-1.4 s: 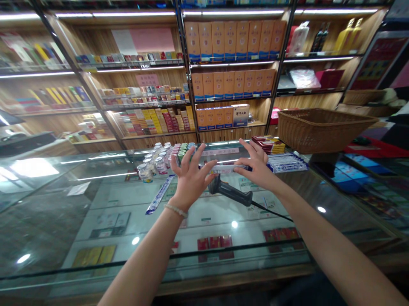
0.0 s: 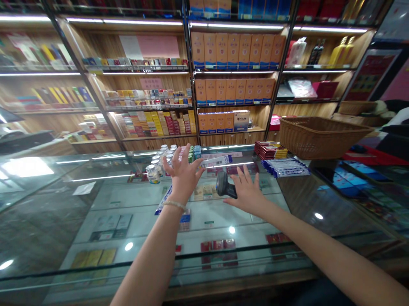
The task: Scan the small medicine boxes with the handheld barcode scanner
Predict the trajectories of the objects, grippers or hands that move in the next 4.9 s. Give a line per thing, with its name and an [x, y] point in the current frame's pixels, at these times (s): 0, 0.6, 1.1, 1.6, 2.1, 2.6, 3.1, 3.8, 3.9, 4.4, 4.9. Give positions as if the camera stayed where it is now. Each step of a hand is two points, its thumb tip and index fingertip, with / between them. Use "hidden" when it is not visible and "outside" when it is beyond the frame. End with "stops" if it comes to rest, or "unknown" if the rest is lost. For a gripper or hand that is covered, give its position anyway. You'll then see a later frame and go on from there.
dark gray handheld barcode scanner: [230, 189] [232, 187] [240, 175] [241, 177] [241, 178] [241, 178] [237, 183] [235, 185] [235, 185] [243, 188] [243, 188]
right hand: [224, 200]/[231, 177] [232, 195]/[231, 183] [242, 187]/[239, 180] [239, 193]/[237, 179] [240, 192]/[237, 183] [239, 191]/[241, 176] [240, 189]/[237, 175] [238, 192]/[234, 177] [237, 192]/[234, 179] [237, 191]/[234, 177] [236, 182]/[239, 168]

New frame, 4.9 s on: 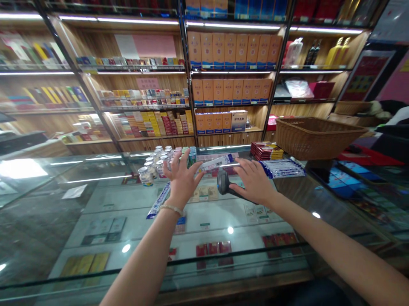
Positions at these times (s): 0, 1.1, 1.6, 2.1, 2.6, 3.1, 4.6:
long blue and white packet: [217, 162] [225, 170] [226, 172] [227, 176] [228, 173] [227, 169] [293, 163]
left hand: [203, 171]/[202, 165] [213, 175]/[212, 175] [214, 175]/[211, 178] [219, 176]/[218, 176] [219, 178]/[217, 172] [213, 174]/[212, 169] [279, 168]/[277, 163]
right hand: [230, 184]/[233, 170] [239, 168]/[239, 169] [235, 175]/[235, 164] [231, 178]/[231, 172] [233, 175]/[235, 168] [236, 171]/[238, 162] [306, 163]/[306, 156]

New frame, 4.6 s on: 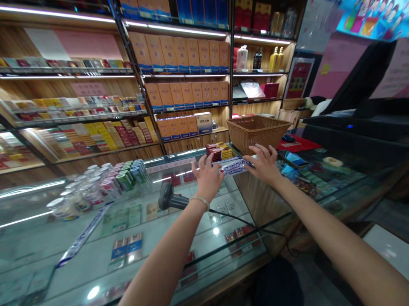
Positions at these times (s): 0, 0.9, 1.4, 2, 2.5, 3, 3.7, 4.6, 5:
long blue and white packet: [235, 167] [238, 168] [238, 169] [237, 169] [236, 169] [237, 178] stops
left hand: [222, 173]/[221, 169] [228, 178]/[228, 175] [228, 177]/[227, 173] [228, 175]/[228, 176] [228, 177]/[229, 176] [228, 176]/[228, 167] [229, 182]/[227, 162] [169, 181]/[162, 161] [146, 189]/[141, 174]
right hand: [245, 165]/[245, 158] [251, 170]/[249, 167] [249, 170]/[246, 166] [249, 172]/[245, 171] [250, 173]/[245, 171] [246, 172]/[241, 161] [240, 174]/[237, 160] [186, 176]/[184, 163] [173, 178]/[174, 169]

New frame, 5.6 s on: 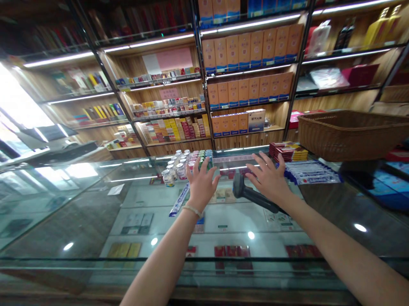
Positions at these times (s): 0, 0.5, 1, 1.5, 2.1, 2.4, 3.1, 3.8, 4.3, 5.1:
long blue and white packet: [180, 200] [180, 200] [180, 200] [183, 198] [188, 186] [203, 169] [233, 162] [238, 172] [237, 172] [237, 175]
left hand: [219, 176]/[217, 170] [186, 177]/[184, 173] [184, 199]/[175, 199] [182, 205]/[177, 209] [181, 194]/[179, 194] [193, 178]/[191, 175] [221, 170]/[219, 166] [225, 176]/[224, 172] [225, 178]/[224, 174] [221, 176]/[220, 182]

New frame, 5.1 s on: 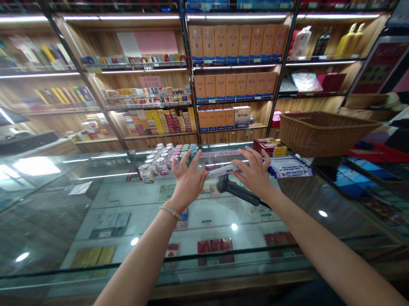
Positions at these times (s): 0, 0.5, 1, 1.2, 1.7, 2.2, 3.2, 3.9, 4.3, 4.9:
dark gray handheld barcode scanner: [236, 190] [236, 190] [236, 190] [236, 190] [236, 190] [229, 185] [227, 180] [225, 181] [226, 181] [225, 188]
long blue and white packet: [222, 171] [221, 170] [220, 170] [220, 168] [215, 167] [213, 166] [203, 160] stops
left hand: [205, 172]/[204, 179] [214, 178]/[211, 166] [212, 177]/[210, 170] [208, 175]/[206, 168] [203, 174]/[202, 168] [201, 173]/[200, 167] [192, 168]/[190, 163] stops
right hand: [234, 170]/[233, 164] [231, 171]/[233, 165] [231, 173]/[232, 164] [226, 176]/[232, 155] [223, 194]/[235, 169] [226, 195]/[233, 182] [229, 194]/[227, 184] [226, 195]/[228, 184] [228, 193]/[229, 178] [229, 195]/[228, 174]

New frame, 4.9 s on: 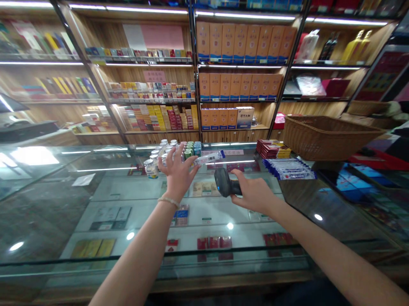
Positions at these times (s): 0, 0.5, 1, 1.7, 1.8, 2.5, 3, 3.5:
long blue and white packet: [210, 157] [210, 158] [211, 157] [214, 158] [217, 160] [227, 166] stops
left hand: [198, 165]/[196, 160] [198, 165]/[196, 160] [198, 165]/[197, 160] [201, 165]/[200, 160] [204, 166]/[203, 160] [217, 172]/[217, 166] [215, 170]/[214, 163] [216, 172]/[216, 166]
right hand: [234, 193]/[233, 173] [232, 194]/[229, 174] [232, 193]/[227, 177] [228, 185]/[232, 169] [233, 175]/[235, 162] [242, 166]/[237, 165] [238, 168]/[237, 167] [238, 169]/[238, 170]

